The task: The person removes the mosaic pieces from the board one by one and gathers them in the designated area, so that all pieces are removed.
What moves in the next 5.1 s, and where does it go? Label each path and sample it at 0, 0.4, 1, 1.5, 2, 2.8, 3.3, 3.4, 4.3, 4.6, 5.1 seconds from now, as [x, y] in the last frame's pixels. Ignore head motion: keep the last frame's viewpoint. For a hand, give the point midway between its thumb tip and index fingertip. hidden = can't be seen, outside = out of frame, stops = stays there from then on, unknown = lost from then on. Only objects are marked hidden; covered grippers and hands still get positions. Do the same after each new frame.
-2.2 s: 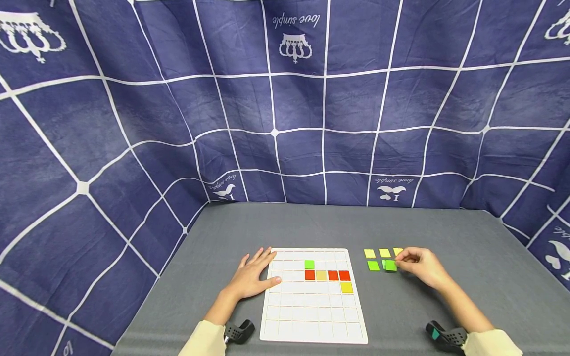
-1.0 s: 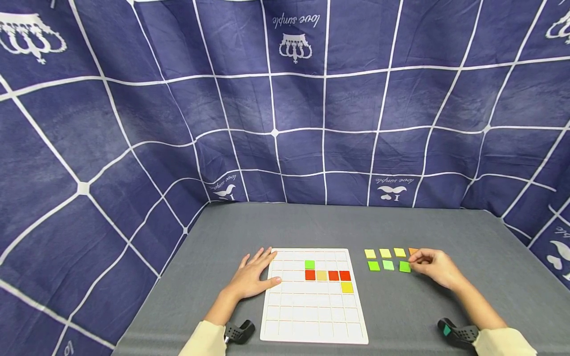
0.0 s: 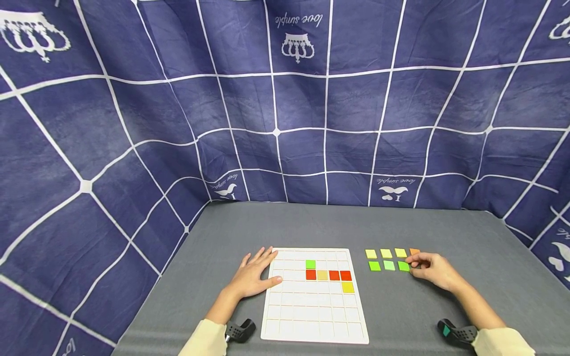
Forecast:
right hand: [409, 271] [407, 267] [382, 259] [365, 257] [347, 254] [325, 255] [319, 258] [317, 258] [314, 266] stops

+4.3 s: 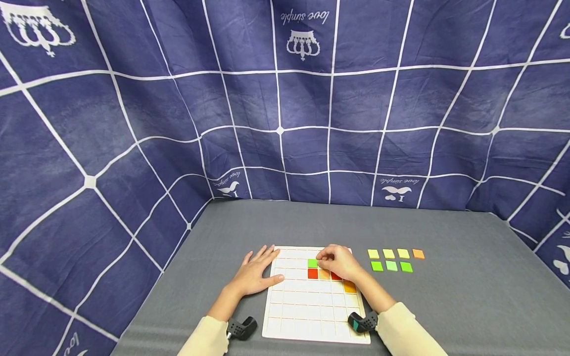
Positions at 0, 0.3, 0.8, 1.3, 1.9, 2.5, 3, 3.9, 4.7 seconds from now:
green square mosaic tile: [313, 263] [313, 263] [313, 263] [313, 264] [313, 263] [316, 261] [326, 260] [344, 258] [362, 258]
right hand: [316, 266] [315, 265] [315, 266] [315, 266] [314, 263] [317, 261] [327, 260] [348, 259] [366, 258]

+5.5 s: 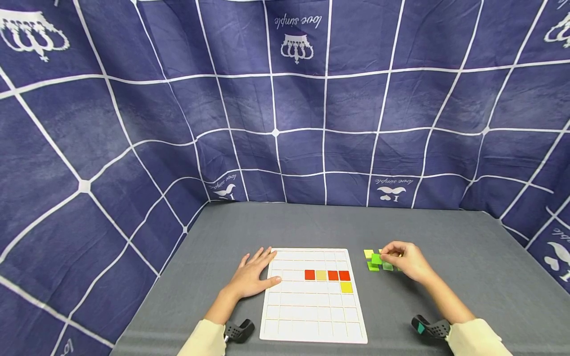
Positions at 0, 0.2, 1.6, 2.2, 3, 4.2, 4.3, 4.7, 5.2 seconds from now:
green square mosaic tile: [377, 259] [381, 259] [413, 260] [418, 266] [417, 265] hidden hidden [417, 265] [417, 265]
right hand: [381, 259] [386, 260] [418, 261] [424, 266] [422, 269] [388, 262] [383, 262] [370, 262] [354, 265]

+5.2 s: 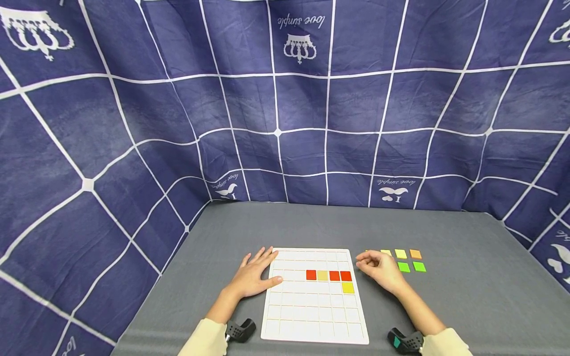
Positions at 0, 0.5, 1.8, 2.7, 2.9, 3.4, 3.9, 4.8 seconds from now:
red square mosaic tile: [346, 276] [346, 276] [346, 277] [346, 277] [346, 276] [351, 275] [360, 274] [376, 278]
right hand: [356, 266] [347, 274] [349, 278] [351, 277] [350, 278] [354, 275] [364, 276] [381, 278]

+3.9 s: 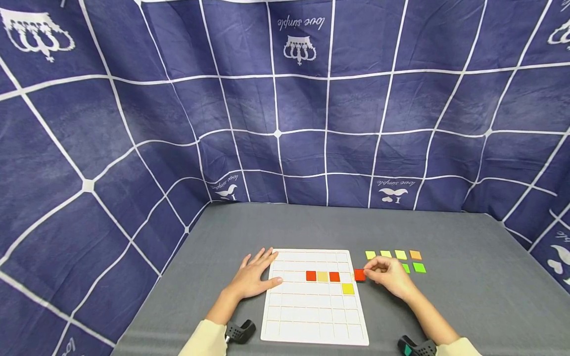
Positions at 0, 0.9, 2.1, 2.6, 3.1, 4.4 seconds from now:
red square mosaic tile: [360, 275] [376, 279] [380, 282] stops
right hand: [364, 277] [381, 279] [384, 286] [379, 279] [367, 274] [335, 278]

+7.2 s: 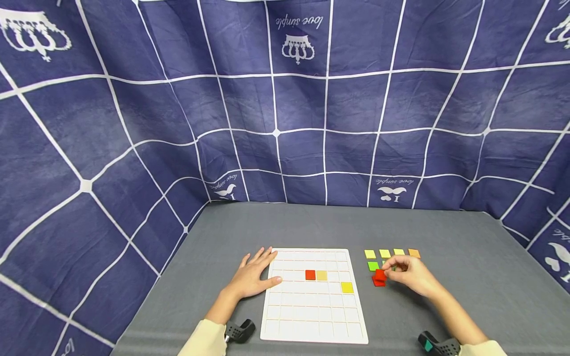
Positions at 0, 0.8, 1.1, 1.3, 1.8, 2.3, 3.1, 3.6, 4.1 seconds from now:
red square mosaic tile: [380, 275] [394, 280] [394, 281] [394, 280] [392, 280] [392, 282] [392, 282] hidden hidden
right hand: [385, 276] [397, 281] [397, 281] [396, 282] [396, 282] [390, 277] [375, 272] [357, 270] [340, 267]

